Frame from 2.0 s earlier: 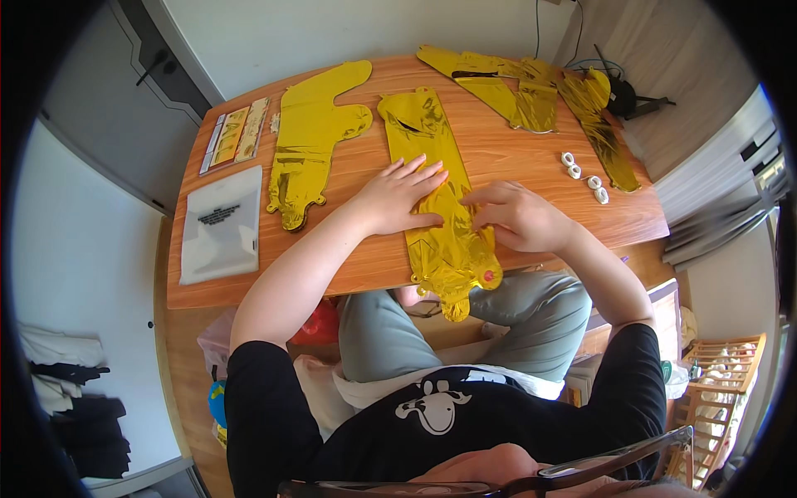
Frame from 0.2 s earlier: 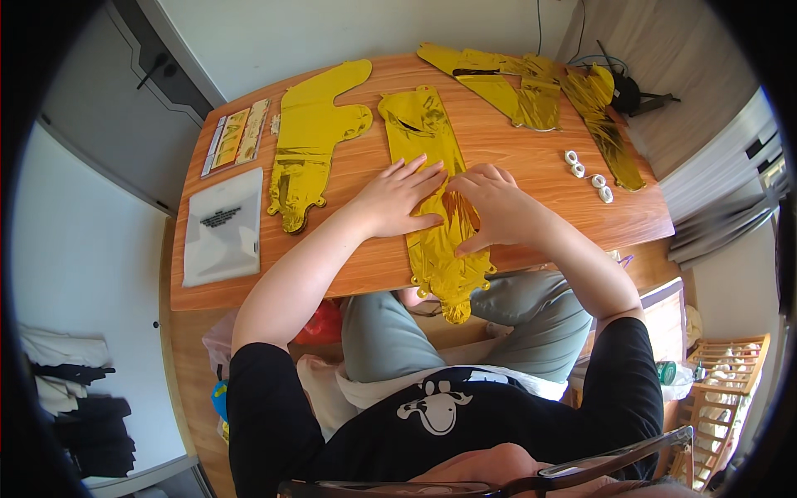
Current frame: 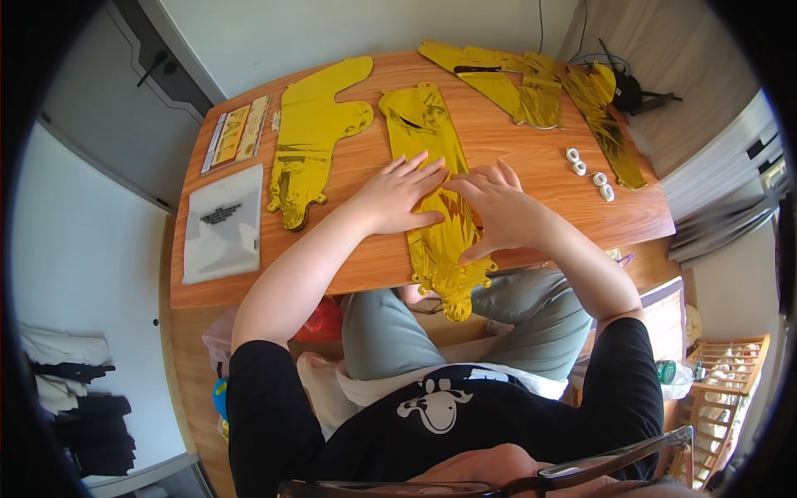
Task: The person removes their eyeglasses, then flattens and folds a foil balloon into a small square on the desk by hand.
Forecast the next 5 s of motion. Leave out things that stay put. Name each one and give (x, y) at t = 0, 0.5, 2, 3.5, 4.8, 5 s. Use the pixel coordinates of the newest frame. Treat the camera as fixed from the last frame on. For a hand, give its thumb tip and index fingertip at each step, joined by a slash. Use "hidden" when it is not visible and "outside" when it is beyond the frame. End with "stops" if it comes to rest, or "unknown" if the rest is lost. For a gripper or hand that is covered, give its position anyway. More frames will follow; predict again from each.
gold foil balloon with red dot: (440, 197) (442, 197) (451, 218) stops
left hand: (441, 222)/(442, 170) (441, 221)/(444, 167) (439, 250)/(453, 194) (407, 289)/(454, 249) (403, 277)/(453, 250) (402, 275)/(453, 250)
right hand: (469, 260)/(453, 185) (477, 241)/(461, 194) (489, 273)/(471, 249) (605, 377)/(604, 372) (497, 272)/(480, 255) (497, 267)/(477, 248)

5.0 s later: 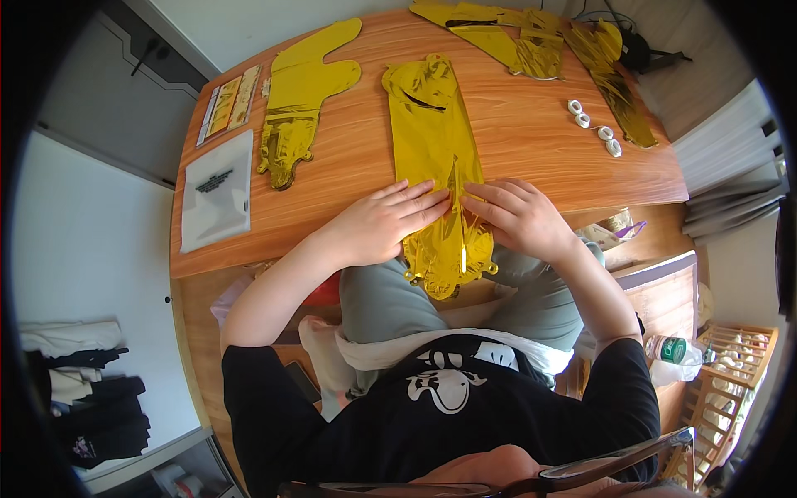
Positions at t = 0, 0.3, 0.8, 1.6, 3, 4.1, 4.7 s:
gold foil balloon with red dot: (437, 173) (435, 175) (436, 182) (439, 181) (438, 163) (430, 138) (429, 138)
left hand: (393, 231)/(445, 203) (393, 232)/(445, 202) (406, 234)/(448, 202) (412, 230)/(446, 207) (412, 204)/(422, 207) (435, 230)/(428, 192) (451, 251)/(452, 206)
right hand: (492, 222)/(469, 200) (487, 226)/(463, 206) (485, 239)/(464, 221) (493, 230)/(476, 208) (478, 205)/(460, 179) (461, 190)/(469, 157) (481, 194)/(485, 155)

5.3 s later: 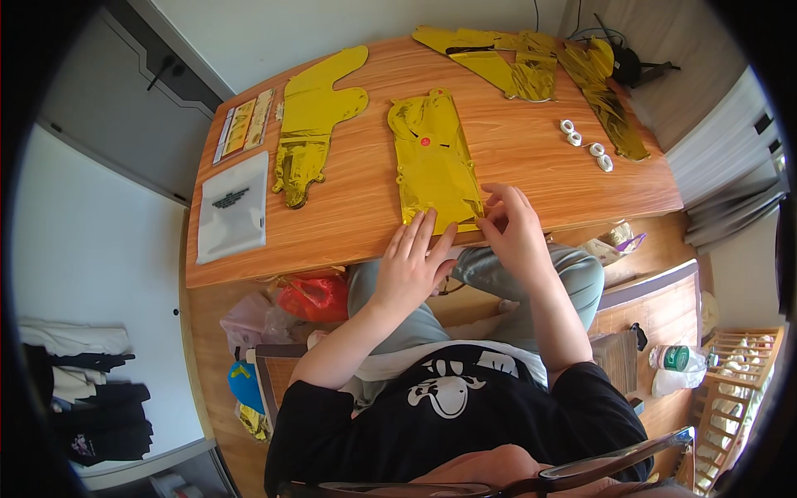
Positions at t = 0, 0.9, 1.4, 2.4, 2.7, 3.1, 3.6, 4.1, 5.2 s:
gold foil balloon with red dot: (436, 161) (437, 162) (441, 173) (444, 188) (443, 193) (442, 209) (442, 213) (442, 214) (438, 176)
left hand: (453, 261)/(453, 225) (447, 258)/(454, 225) (428, 269)/(423, 229) (420, 260)/(425, 201) (409, 255)/(427, 210) (405, 257)/(429, 227) (403, 245)/(424, 222) (405, 248)/(427, 226) (413, 213)/(381, 153)
right hand: (483, 223)/(484, 189) (489, 237)/(486, 224) (502, 243)/(501, 236) (495, 235)/(474, 192) (493, 238)/(470, 197) (484, 240)/(471, 222) (488, 241)/(474, 227) (482, 242)/(468, 225) (470, 198)/(483, 158)

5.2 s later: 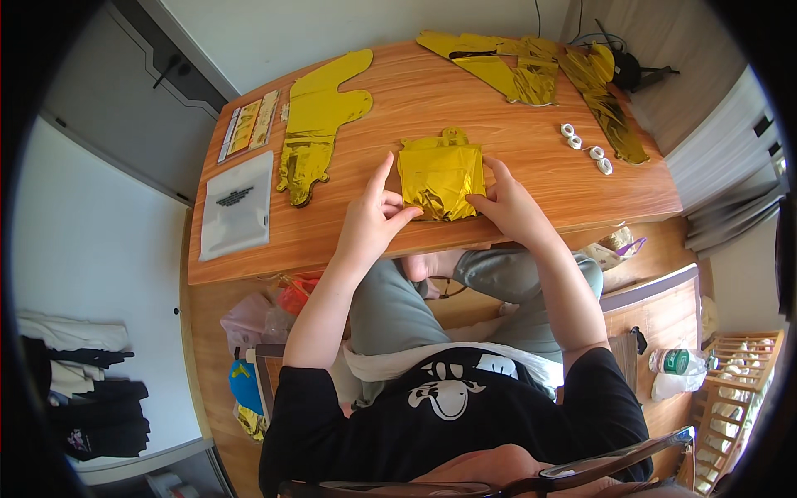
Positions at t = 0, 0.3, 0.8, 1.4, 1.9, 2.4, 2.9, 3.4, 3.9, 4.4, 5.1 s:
left hand: (416, 213)/(386, 154) (417, 219)/(386, 157) (414, 214)/(401, 169) (450, 210)/(459, 169) (451, 215)/(461, 171) (451, 216)/(459, 169) (411, 196)/(401, 174) (389, 242)/(400, 222) (401, 259)/(411, 221) (429, 193)/(424, 175) (460, 205)/(439, 158)
right hand: (472, 199)/(485, 160) (470, 198)/(484, 155) (471, 197)/(484, 153) (470, 198)/(485, 155) (482, 212)/(488, 180) (482, 187)/(483, 145) (431, 201)/(433, 154) unknown

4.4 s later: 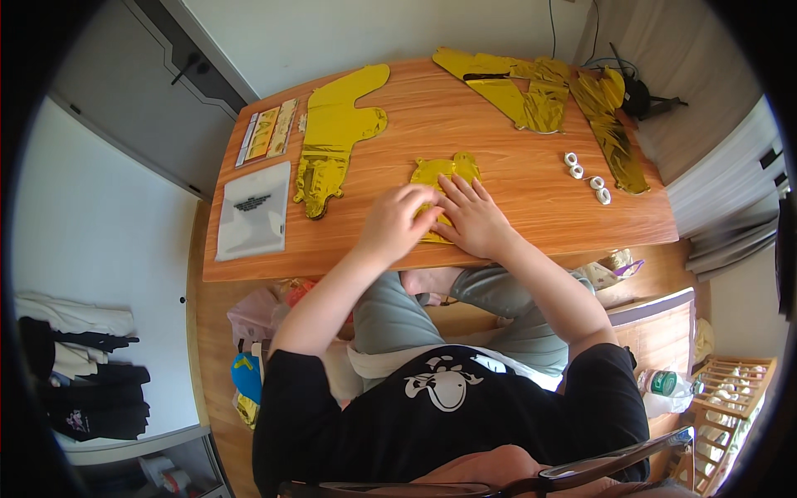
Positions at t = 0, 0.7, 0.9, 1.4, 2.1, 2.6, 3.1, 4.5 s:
gold foil balloon with red dot: (446, 199) (447, 200) (450, 200) (448, 200) (442, 209) (456, 241) (442, 230) (455, 237)
left hand: (433, 216)/(430, 198) (462, 226)/(446, 180) (463, 225)/(448, 181) (465, 240)/(450, 181) (462, 267)/(469, 227) (447, 283)/(465, 257) (446, 191)/(450, 162) (460, 218)/(464, 184)
right hand: (436, 225)/(433, 187) (475, 224)/(469, 187) (480, 238)/(473, 185) (489, 252)/(472, 183) (491, 269)/(474, 194) (491, 261)/(486, 240) (476, 229)/(481, 195) (479, 208)/(470, 203)

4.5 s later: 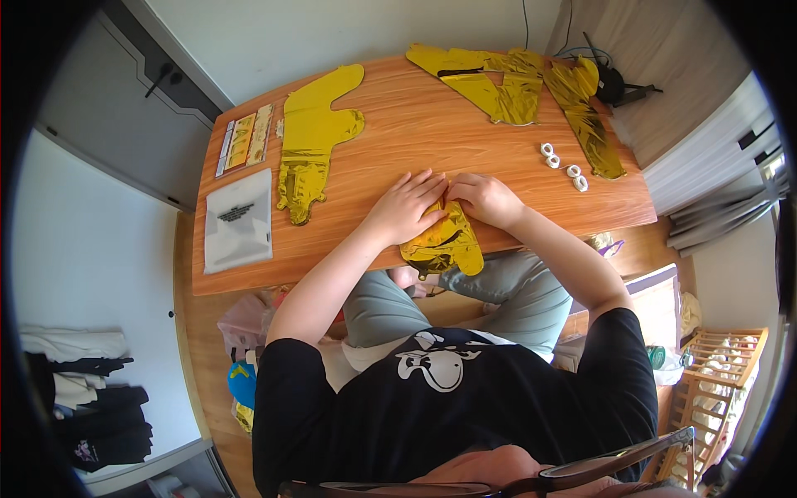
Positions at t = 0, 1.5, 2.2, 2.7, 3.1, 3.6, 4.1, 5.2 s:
left hand: (442, 213)/(444, 180) (432, 195)/(439, 173) (442, 207)/(453, 181) (441, 213)/(453, 179) (440, 229)/(453, 179) (430, 249)/(453, 177) (435, 232)/(450, 190) (438, 233)/(448, 187)
right hand: (460, 203)/(450, 198) (465, 214)/(455, 206) (467, 224)/(456, 212) (471, 235)/(456, 219) (473, 234)/(457, 220) (472, 233)/(459, 221) (471, 231)/(459, 221) (463, 209)/(457, 201)

